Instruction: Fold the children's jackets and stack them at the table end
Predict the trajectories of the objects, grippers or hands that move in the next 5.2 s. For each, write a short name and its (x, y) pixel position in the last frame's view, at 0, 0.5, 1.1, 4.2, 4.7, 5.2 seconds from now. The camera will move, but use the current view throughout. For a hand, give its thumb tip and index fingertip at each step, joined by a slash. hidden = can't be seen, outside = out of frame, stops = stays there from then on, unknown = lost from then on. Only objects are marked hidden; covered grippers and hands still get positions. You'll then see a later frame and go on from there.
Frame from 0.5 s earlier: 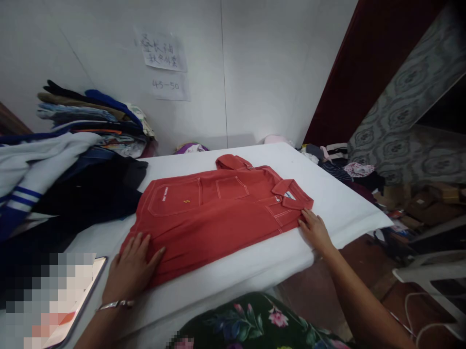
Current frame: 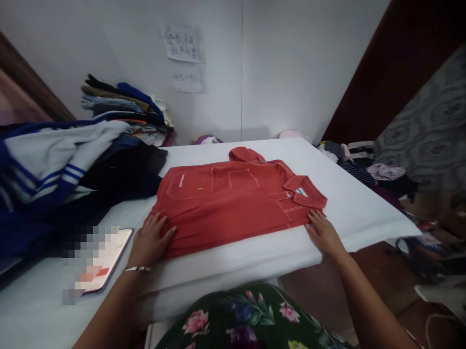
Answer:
left hand: (173, 227)/(166, 217) (151, 221)/(141, 222) (181, 206)/(180, 209) (170, 189)/(166, 193) (162, 204)/(162, 203) (159, 199)/(155, 209)
right hand: (307, 225)/(306, 215) (284, 221)/(280, 209) (241, 191)/(242, 192) stops

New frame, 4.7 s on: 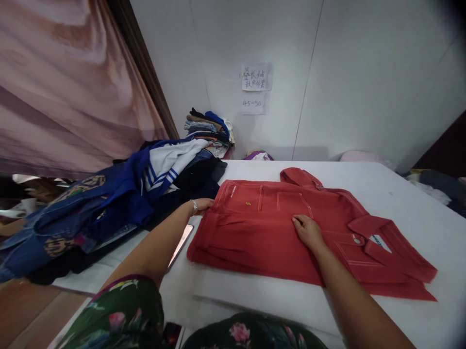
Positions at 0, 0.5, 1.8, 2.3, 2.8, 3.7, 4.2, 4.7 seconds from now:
red collared children's jacket: (293, 234) (292, 233) (282, 228) (280, 234) (280, 234) (283, 234) (285, 233) (286, 230)
left hand: (218, 209)/(218, 207) (217, 205)/(213, 212) (241, 226)/(239, 214) (241, 227)/(239, 215) (240, 228)/(238, 216) (241, 197)/(239, 194) (239, 186)/(235, 181) (239, 186)/(235, 182)
right hand: (294, 218)/(291, 218) (294, 218)/(290, 217) (318, 182)/(314, 183) (310, 170)/(314, 173) (325, 162)/(329, 165) (320, 187)/(321, 180) (319, 182)/(316, 180) (306, 171)/(306, 171)

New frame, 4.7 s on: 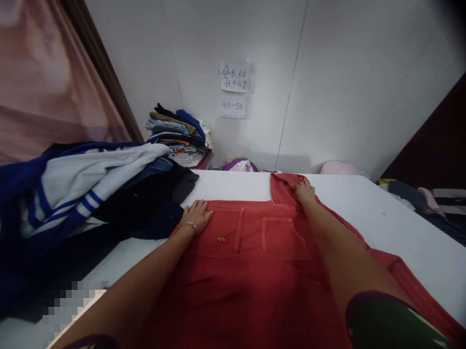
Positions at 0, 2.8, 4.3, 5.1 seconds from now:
red collared children's jacket: (273, 267) hidden (280, 317) (294, 305)

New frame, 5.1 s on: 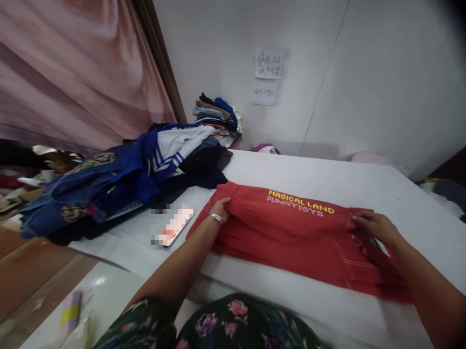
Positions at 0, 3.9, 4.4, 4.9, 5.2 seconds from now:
red collared children's jacket: (295, 233) (273, 229) (273, 228) (270, 229) (273, 232)
left hand: (232, 198)/(233, 194) (223, 188)/(215, 186) (246, 199)/(246, 195) (243, 194)/(242, 196) (240, 190)/(235, 194)
right hand: (352, 217)/(353, 220) (389, 265)/(383, 252) (354, 218)/(346, 209) (352, 213)/(349, 211) (334, 203)/(333, 197)

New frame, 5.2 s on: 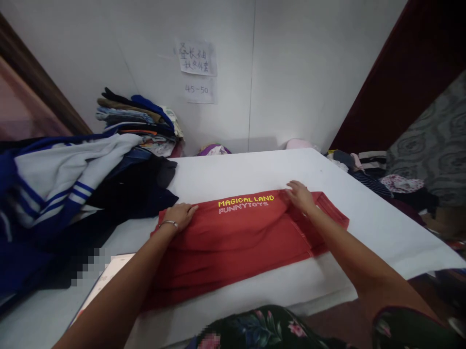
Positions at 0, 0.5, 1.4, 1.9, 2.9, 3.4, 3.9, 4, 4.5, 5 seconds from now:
red collared children's jacket: (244, 238) (254, 231) (256, 227) (262, 228) (256, 231) (241, 233) (249, 231) (254, 230) (256, 235) (256, 235)
left hand: (196, 207)/(192, 213) (197, 208)/(194, 209) (243, 246)/(243, 249) (244, 256)/(246, 251) (176, 221)/(170, 223) (180, 224)/(173, 218) (181, 229)/(171, 217) (180, 230)/(165, 216) (186, 278)/(187, 267) (180, 271)/(185, 267)
right hand: (286, 190)/(284, 184) (264, 209)/(260, 203) (272, 226)/(261, 218) (250, 228)/(246, 215) (238, 245)/(234, 229) (237, 244)/(235, 226) (256, 235)/(255, 217) (256, 235)/(254, 218) (276, 245)/(270, 233) (288, 254)/(279, 248)

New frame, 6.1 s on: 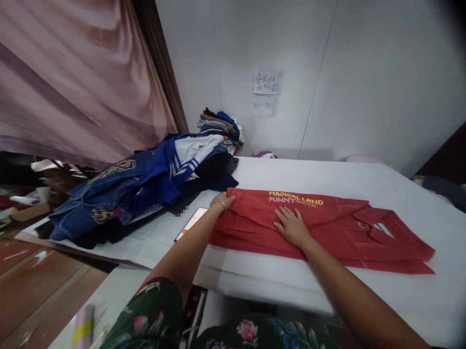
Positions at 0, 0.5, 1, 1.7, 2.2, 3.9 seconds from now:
red collared children's jacket: (306, 226) (297, 225) (290, 224) (291, 225) (293, 223) (313, 227)
left hand: (236, 198)/(229, 198) (240, 201)/(235, 197) (235, 198)/(227, 188) (244, 194)/(240, 194) (251, 197)/(248, 192) (233, 198)/(232, 206)
right hand: (275, 223)/(275, 211) (274, 221)/(274, 209) (305, 197)/(302, 195) (303, 195)/(302, 198) (285, 200)/(287, 193) (271, 221)/(270, 210)

